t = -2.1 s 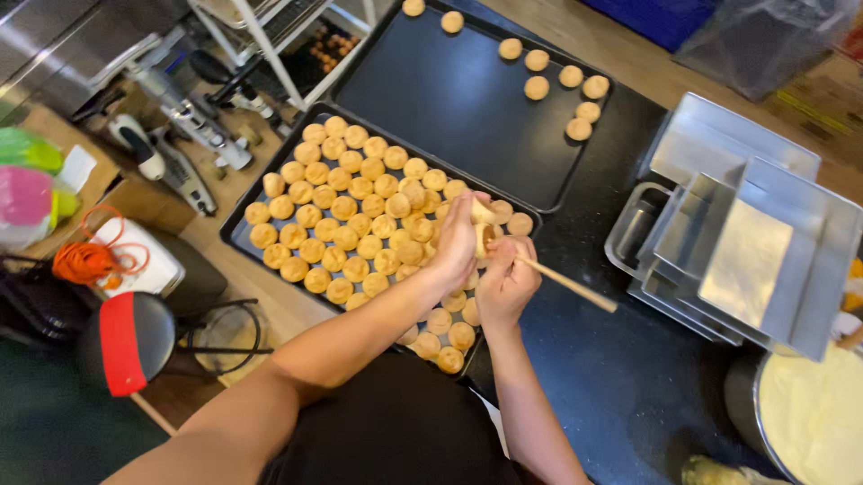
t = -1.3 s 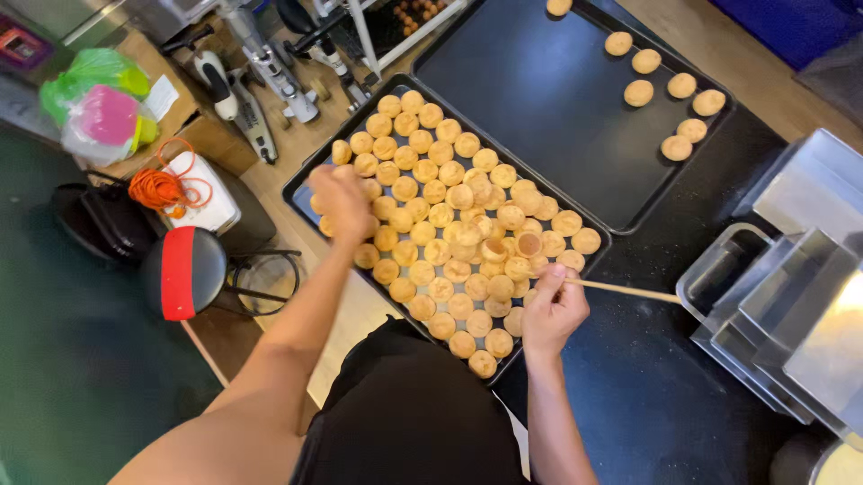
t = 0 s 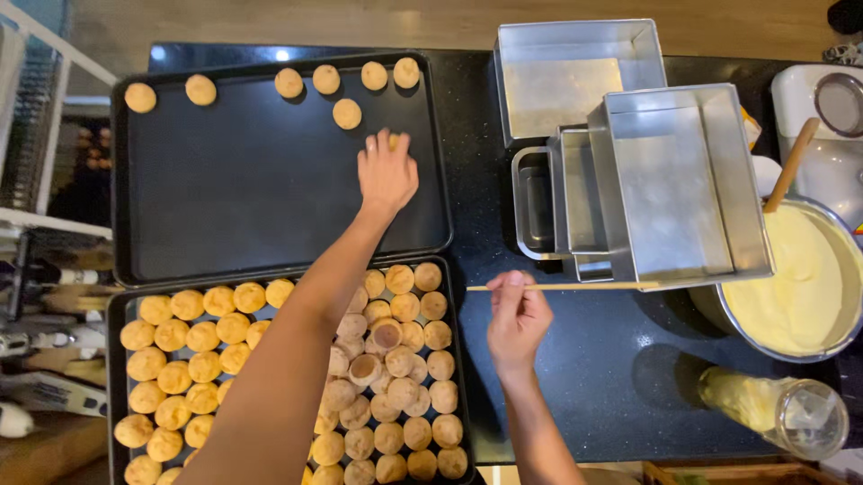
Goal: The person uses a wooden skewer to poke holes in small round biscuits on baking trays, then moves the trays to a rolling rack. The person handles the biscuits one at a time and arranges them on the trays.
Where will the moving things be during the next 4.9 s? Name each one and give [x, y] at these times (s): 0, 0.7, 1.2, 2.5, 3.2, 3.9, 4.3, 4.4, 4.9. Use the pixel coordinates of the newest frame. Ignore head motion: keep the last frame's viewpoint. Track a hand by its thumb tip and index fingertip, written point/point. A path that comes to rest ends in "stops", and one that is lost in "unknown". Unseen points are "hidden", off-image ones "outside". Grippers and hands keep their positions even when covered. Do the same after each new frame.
wooden skewer: [560, 287] [612, 356] [647, 409] [589, 339] [579, 448] [555, 369] [548, 339] [539, 315] [527, 289]
round golden biscuit: [395, 140] [459, 247] [466, 274] [472, 300] [451, 286] [450, 297] [389, 327] [383, 323] hidden
round golden biscuit: hidden [448, 300] [464, 330] [465, 338] [447, 327] [455, 336] hidden hidden hidden
round golden biscuit: [374, 75] [374, 75] [374, 75] [374, 75] [374, 75] [374, 75] [374, 75] [374, 75] [363, 97]
round golden biscuit: [347, 113] [347, 113] [347, 113] [347, 113] [347, 113] [347, 113] [347, 113] [347, 113] [363, 165]
left hand: [407, 161]/[404, 139] [441, 267]/[489, 257] [479, 348]/[520, 328] [489, 351]/[511, 328] [436, 334]/[469, 316] [440, 339]/[450, 319] [409, 365]/[383, 353] [405, 348]/[378, 337] [378, 122]/[352, 85]
right hand: [513, 274]/[492, 288] [551, 327]/[519, 323] [562, 404]/[533, 395] [529, 354]/[513, 353] [517, 452]/[502, 453] [506, 390]/[488, 402] [510, 339]/[488, 355] [500, 312]/[479, 328] [483, 284]/[467, 301]

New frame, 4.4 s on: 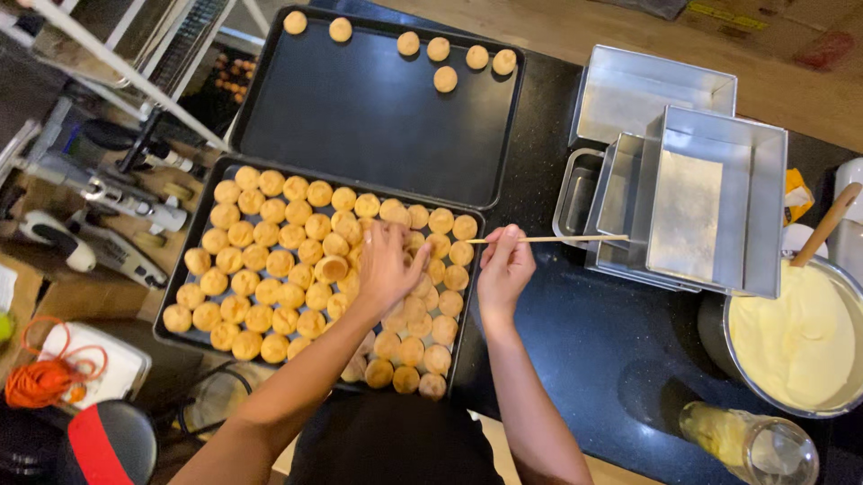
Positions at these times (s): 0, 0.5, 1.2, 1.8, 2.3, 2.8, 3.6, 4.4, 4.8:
wooden skewer: [545, 240] [541, 223] [570, 169] [562, 228] [562, 225] [535, 239] [566, 217] [552, 261] [531, 240]
round golden biscuit: [477, 58] [447, 50] [450, 122] [473, 195] [477, 214] [478, 222] [479, 235] [454, 218] [453, 229]
round golden biscuit: [445, 79] [442, 120] [439, 174] [457, 231] [461, 238] [468, 241] [461, 252] [446, 240] [449, 253]
left hand: [426, 247]/[408, 231] [458, 85]/[448, 48] [433, 120]/[465, 129] [457, 168]/[485, 175] [468, 181]/[493, 187] [474, 190]/[494, 193] [467, 197]/[492, 206] [429, 184]/[462, 189] [429, 197]/[458, 201]
right hand: [513, 227]/[492, 241] [506, 211]/[488, 224] [517, 142]/[498, 154] [505, 191]/[484, 197] [503, 200]/[485, 209] [491, 208]/[487, 217] [518, 205]/[492, 217] [505, 242]/[488, 252] [479, 241]/[464, 257]

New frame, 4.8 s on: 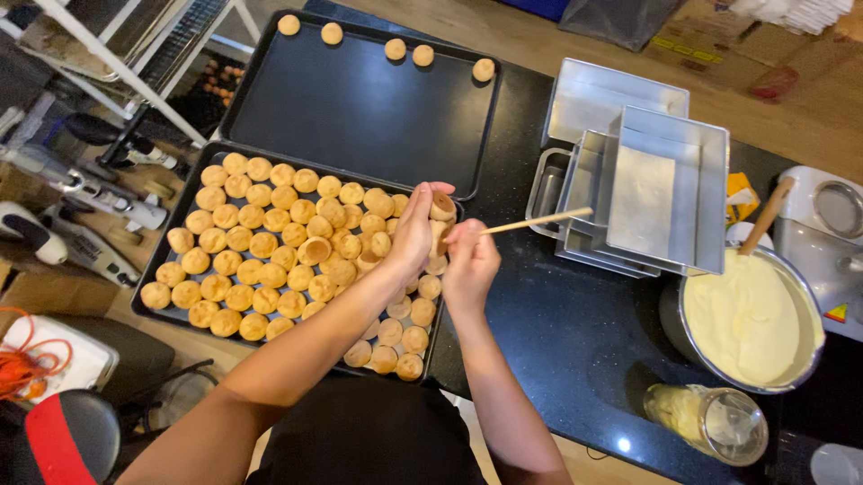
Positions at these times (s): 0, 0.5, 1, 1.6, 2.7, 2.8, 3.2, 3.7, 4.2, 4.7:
wooden skewer: [515, 225] [493, 237] [477, 135] [453, 139] [484, 173] [489, 185] [518, 195] [536, 184] [513, 235] [514, 221]
round golden biscuit: [442, 207] [393, 206] hidden hidden hidden hidden hidden hidden hidden hidden
round golden biscuit: [289, 24] [289, 24] [289, 24] hidden [424, 137] [440, 149] [458, 167] [465, 176] [442, 167] [433, 178]
round golden biscuit: [332, 34] [332, 34] [332, 34] [338, 31] [407, 177] [422, 187] [447, 204] [451, 212] [438, 203] [438, 210]
left hand: [422, 184]/[449, 190] [388, 189]/[382, 188] [343, 77]/[319, 63] [352, 37]/[333, 17] [411, 109]/[441, 123] [429, 122]/[456, 134] [446, 141]/[472, 152] [454, 145]/[480, 158] [422, 146]/[451, 153] [409, 162]/[435, 163]
right hand: [467, 224]/[452, 240] [462, 225]/[446, 240] [445, 133]/[432, 150] [421, 137]/[408, 150] [437, 132]/[430, 139] [451, 148]/[447, 157] [476, 160]/[469, 170] [492, 166]/[482, 179] [464, 202]/[450, 210] [469, 205]/[451, 218]

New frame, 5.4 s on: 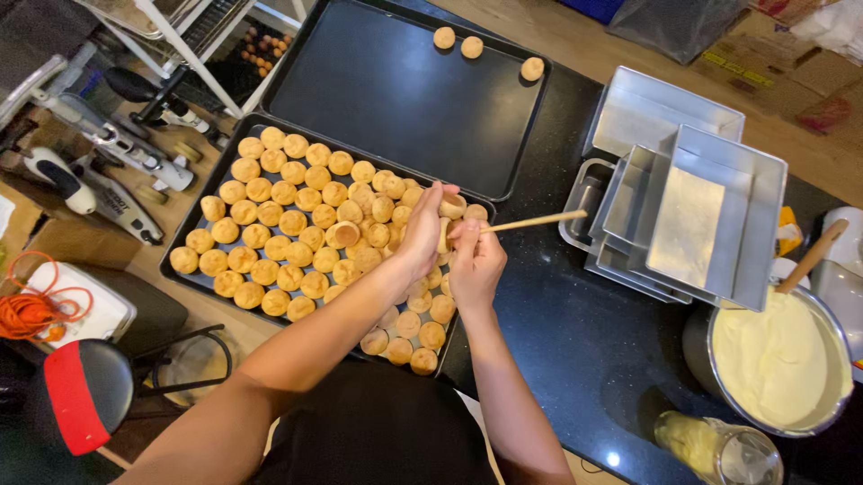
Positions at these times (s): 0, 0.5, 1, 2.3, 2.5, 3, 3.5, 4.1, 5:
wooden skewer: [515, 225] [500, 243] [485, 241] [529, 197] [532, 192] [598, 179] [631, 187] [629, 258] [530, 272]
round golden biscuit: [452, 203] [434, 202] [421, 197] hidden hidden hidden hidden hidden hidden
round golden biscuit: [445, 234] [432, 227] [421, 225] hidden hidden hidden hidden hidden hidden
round golden biscuit: [444, 38] [444, 38] [444, 38] [434, 31] [442, 59] [475, 186] [509, 220] [492, 212] [477, 214]
round golden biscuit: [472, 47] [472, 47] [472, 47] [458, 35] [463, 67] [500, 149] [533, 192] [511, 175] [475, 186]
left hand: [434, 186]/[456, 192] [416, 183]/[443, 190] [400, 181]/[424, 187] [461, 48]/[456, 27] [465, 78]/[468, 57] [484, 126]/[515, 141] [531, 168]/[551, 181] [493, 148]/[521, 158] [454, 167]/[478, 169]
right hand: [474, 221]/[457, 235] [455, 224]/[441, 229] [446, 223]/[430, 231] [499, 182]/[484, 188] [502, 175]/[485, 182] [551, 137]/[533, 152] [571, 172]/[547, 190] [590, 217]/[560, 221] [502, 226]/[495, 226]

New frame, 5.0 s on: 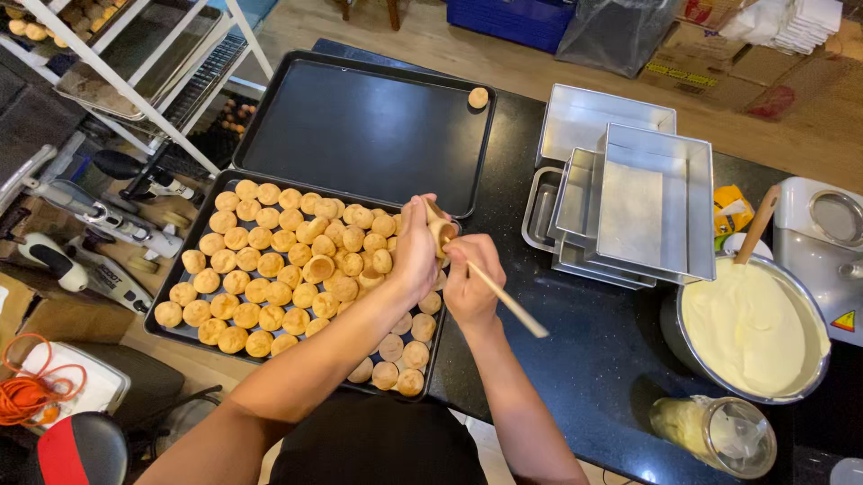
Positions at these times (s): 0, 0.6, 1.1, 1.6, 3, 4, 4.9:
wooden skewer: [492, 284] [486, 268] [444, 238] [512, 199] [526, 250] [335, 259] [470, 184]
black baking tray: [368, 133] [368, 133] [368, 133] [368, 133] [368, 133] [368, 133] [340, 151]
round golden biscuit: [433, 213] [423, 226] [266, 232] hidden hidden hidden hidden
round golden biscuit: [477, 97] [477, 97] [477, 97] [477, 97] [421, 231] [293, 302] hidden
left hand: [412, 199]/[436, 197] [411, 210]/[425, 203] [285, 236]/[274, 233] [427, 119]/[421, 91] [409, 194]/[435, 223] [260, 283]/[282, 294] [209, 162]/[189, 160]
right hand: [459, 246]/[454, 247] [447, 247]/[442, 254] [413, 235]/[401, 248] [483, 189]/[466, 201] [467, 220]/[448, 232] [293, 277]/[292, 297] [447, 194]/[451, 210]

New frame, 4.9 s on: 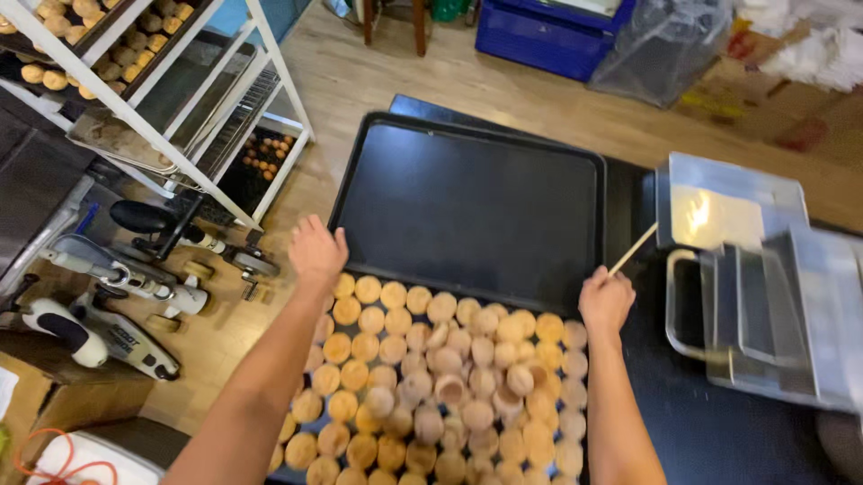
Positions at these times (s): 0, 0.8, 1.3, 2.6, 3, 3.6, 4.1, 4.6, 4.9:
wooden skewer: [624, 259] [387, 132] [129, 129] [113, 121] [105, 103] [102, 84] [126, 73] [67, 110] [4, 158]
black baking tray: [469, 213] [283, 171] [18, 245] [140, 124] [125, 107] hidden hidden hidden hidden
black baking tray of spaced biscuits: hidden outside outside outside outside [106, 26] [46, 70] outside outside
left hand: [341, 227]/[317, 224] [119, 218]/[131, 230] outside [147, 139]/[150, 151] [79, 78]/[96, 98] [60, 75]/[75, 90] outside outside outside
right hand: [598, 268]/[594, 282] [367, 155]/[374, 174] [132, 151]/[145, 169] [106, 136]/[112, 144] [95, 118]/[101, 133] [94, 95]/[104, 111] [115, 89]/[129, 107] [54, 129]/[65, 146] outside

